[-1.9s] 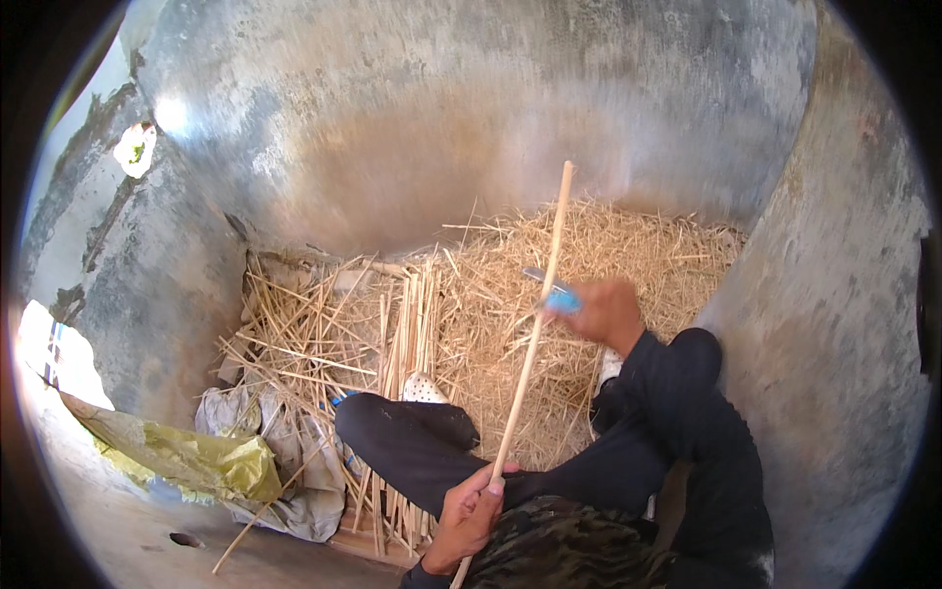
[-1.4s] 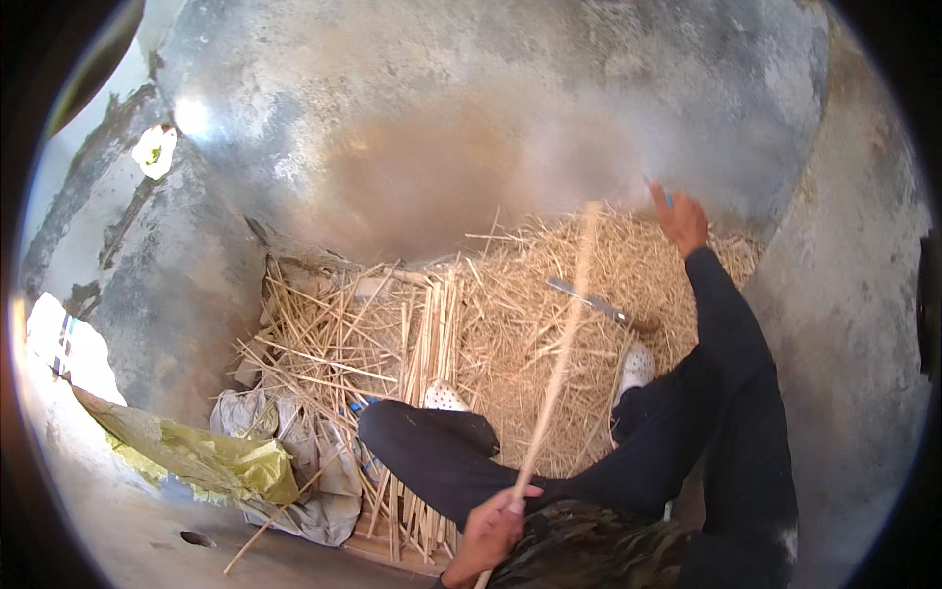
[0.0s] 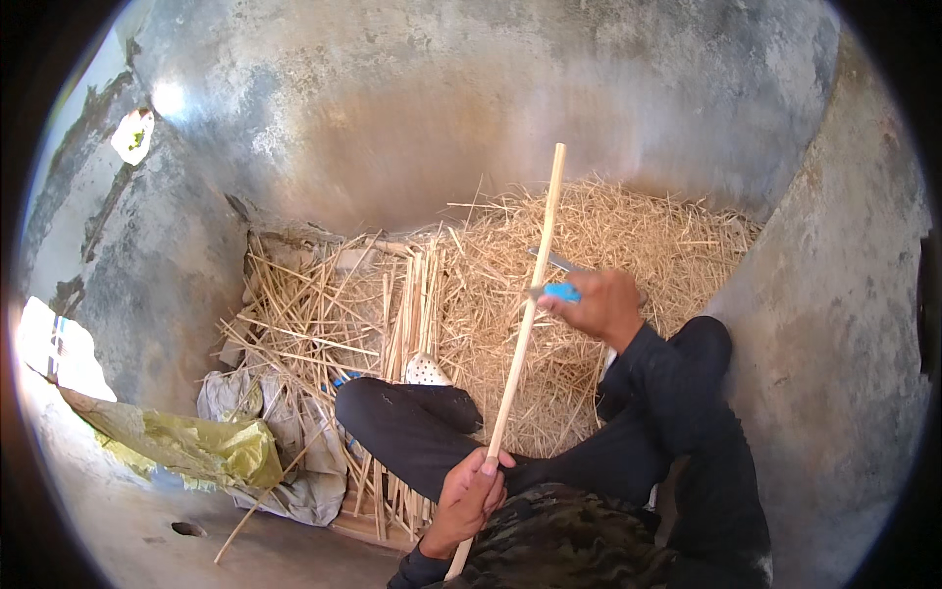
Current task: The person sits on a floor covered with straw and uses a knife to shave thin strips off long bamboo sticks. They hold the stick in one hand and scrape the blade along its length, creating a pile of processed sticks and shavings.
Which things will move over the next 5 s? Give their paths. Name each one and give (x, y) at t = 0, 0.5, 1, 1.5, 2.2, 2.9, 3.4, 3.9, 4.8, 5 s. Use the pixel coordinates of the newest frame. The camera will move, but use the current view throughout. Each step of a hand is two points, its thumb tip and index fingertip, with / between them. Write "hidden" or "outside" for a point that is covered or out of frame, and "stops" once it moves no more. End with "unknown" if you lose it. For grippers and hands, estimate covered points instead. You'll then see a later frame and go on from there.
long bamboo stick: (520, 355) (519, 365) (530, 363) (516, 364) (526, 365) (528, 347) (519, 361) (519, 360) (540, 368) (504, 356)
blue utility knife: (559, 293) (553, 316) (580, 274) (532, 381) (573, 281) (546, 367) (560, 298) (552, 322) (655, 196) (577, 314)
left hand: (493, 459)/(514, 464) (500, 465)/(514, 465) (502, 465)/(518, 464) (501, 462)/(513, 452) (504, 464)/(516, 453) (508, 446)/(515, 421) (501, 460)/(496, 428) (500, 466)/(500, 435) (502, 481)/(513, 457) (482, 441)/(504, 425)
right hand: (536, 323)/(579, 316) (538, 329)/(576, 319) (557, 298)/(593, 294) (523, 386)/(563, 363) (547, 305)/(580, 298) (530, 376)/(572, 354) (536, 320)/(572, 316) (536, 315)/(570, 309) (633, 191)/(655, 217) (554, 322)/(581, 320)

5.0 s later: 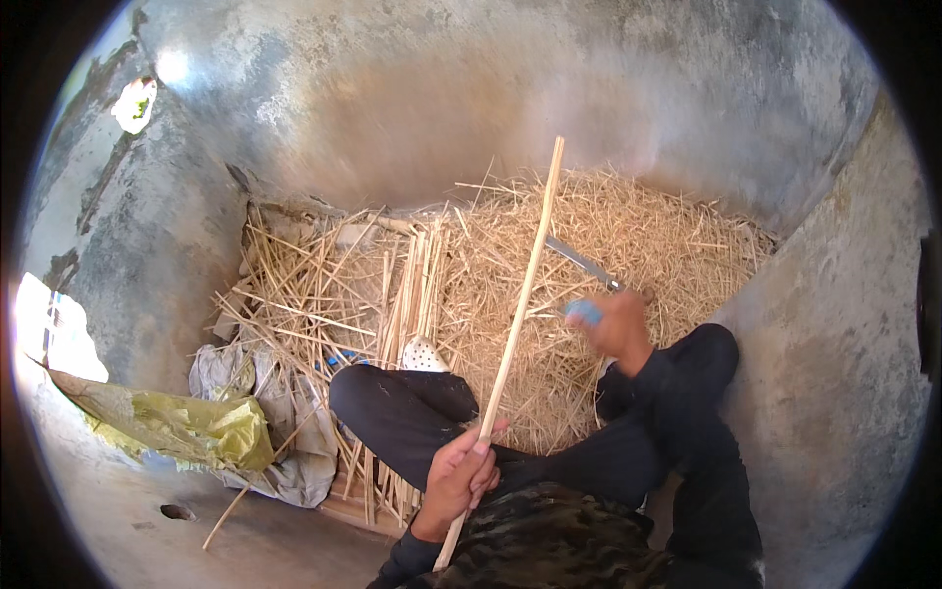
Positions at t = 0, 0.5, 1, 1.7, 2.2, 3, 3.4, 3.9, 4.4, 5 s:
long bamboo stick: (508, 353) (520, 354) (504, 351) (490, 359) (498, 371) (525, 358) (521, 358) (527, 365) (525, 362) (519, 350)
blue utility knife: (583, 312) (551, 329) (529, 358) (532, 314) (553, 261) (574, 289) (546, 366) (574, 279) (579, 254) (538, 367)
left hand: (481, 442)/(504, 424) (492, 456)/(515, 438) (477, 441)/(508, 431) (471, 437)/(495, 425) (479, 451)/(503, 440) (498, 455)/(509, 432) (500, 460)/(506, 429) (505, 461)/(510, 434) (502, 462)/(511, 437) (485, 441)/(513, 434)
right hand: (560, 319)/(586, 319) (528, 367)/(570, 345) (512, 374)/(559, 343) (508, 333)/(549, 321) (532, 275)/(566, 265) (539, 327)/(576, 322) (533, 365)/(571, 344) (544, 305)/(580, 307) (556, 271)/(586, 269) (528, 360)/(561, 346)

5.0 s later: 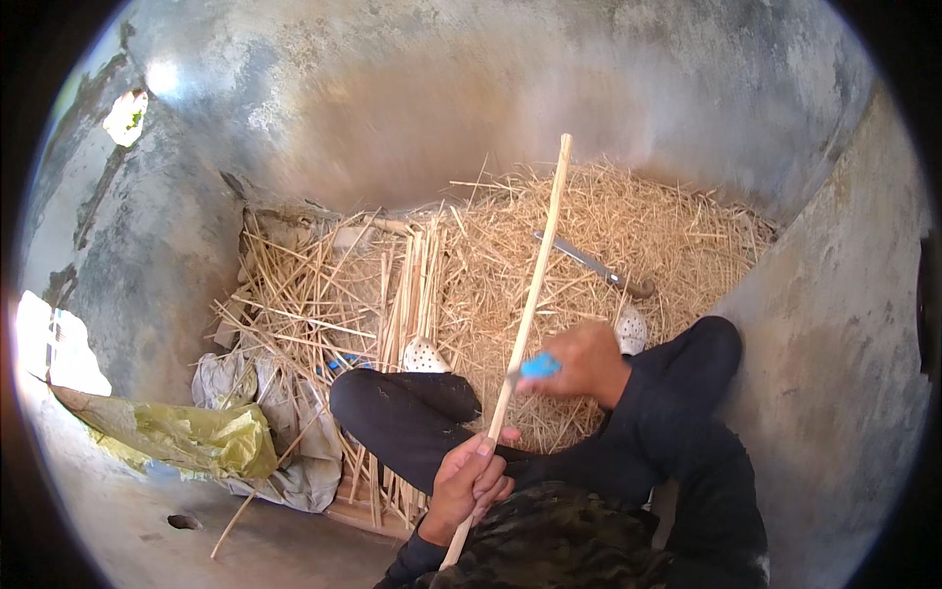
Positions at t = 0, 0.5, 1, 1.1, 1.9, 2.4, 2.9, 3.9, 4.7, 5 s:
long bamboo stick: (518, 350) (497, 343) (491, 351) (481, 351) (523, 349) (515, 345) (511, 359) (532, 368) (516, 350) (535, 368)
blue utility knife: (539, 367) (527, 340) (516, 347) (508, 339) (545, 372) (545, 323) (545, 322) (588, 231) (546, 365) (600, 210)
left hand: (486, 444)/(514, 435) (475, 441)/(504, 436) (475, 444)/(497, 427) (472, 439)/(492, 423) (486, 444)/(512, 446) (483, 439)/(504, 448) (483, 453)/(504, 460) (497, 454)/(517, 465) (479, 446)/(497, 460) (490, 481)/(506, 496)
right hand: (527, 360)/(561, 344) (509, 350)/(558, 325) (496, 379)/(540, 342) (490, 363)/(534, 331) (526, 385)/(569, 360) (521, 351)/(567, 331) (523, 347)/(563, 332) (570, 239)/(605, 239) (531, 358)/(563, 343) (582, 215)/(607, 220)

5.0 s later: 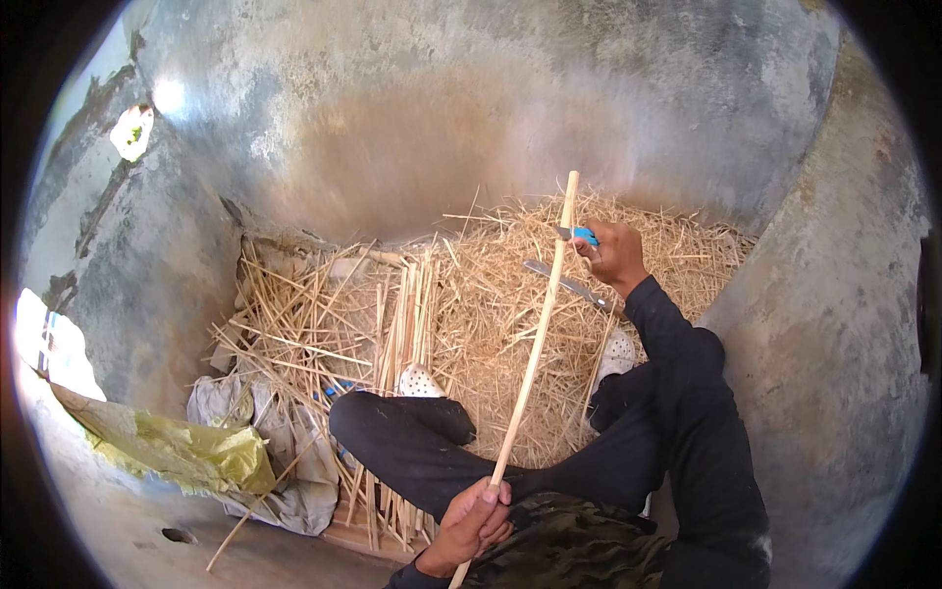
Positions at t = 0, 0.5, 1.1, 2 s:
long bamboo stick: (527, 380) (561, 380) (527, 374) (489, 364)
blue utility knife: (583, 236) (645, 221) (557, 366) (532, 308)
left hand: (488, 487)/(504, 501) (513, 493)/(528, 505) (503, 463)/(514, 475) (482, 453)/(490, 463)
right hand: (566, 240)/(591, 245) (631, 211)/(649, 240) (535, 392)/(570, 378) (508, 325)/(550, 305)

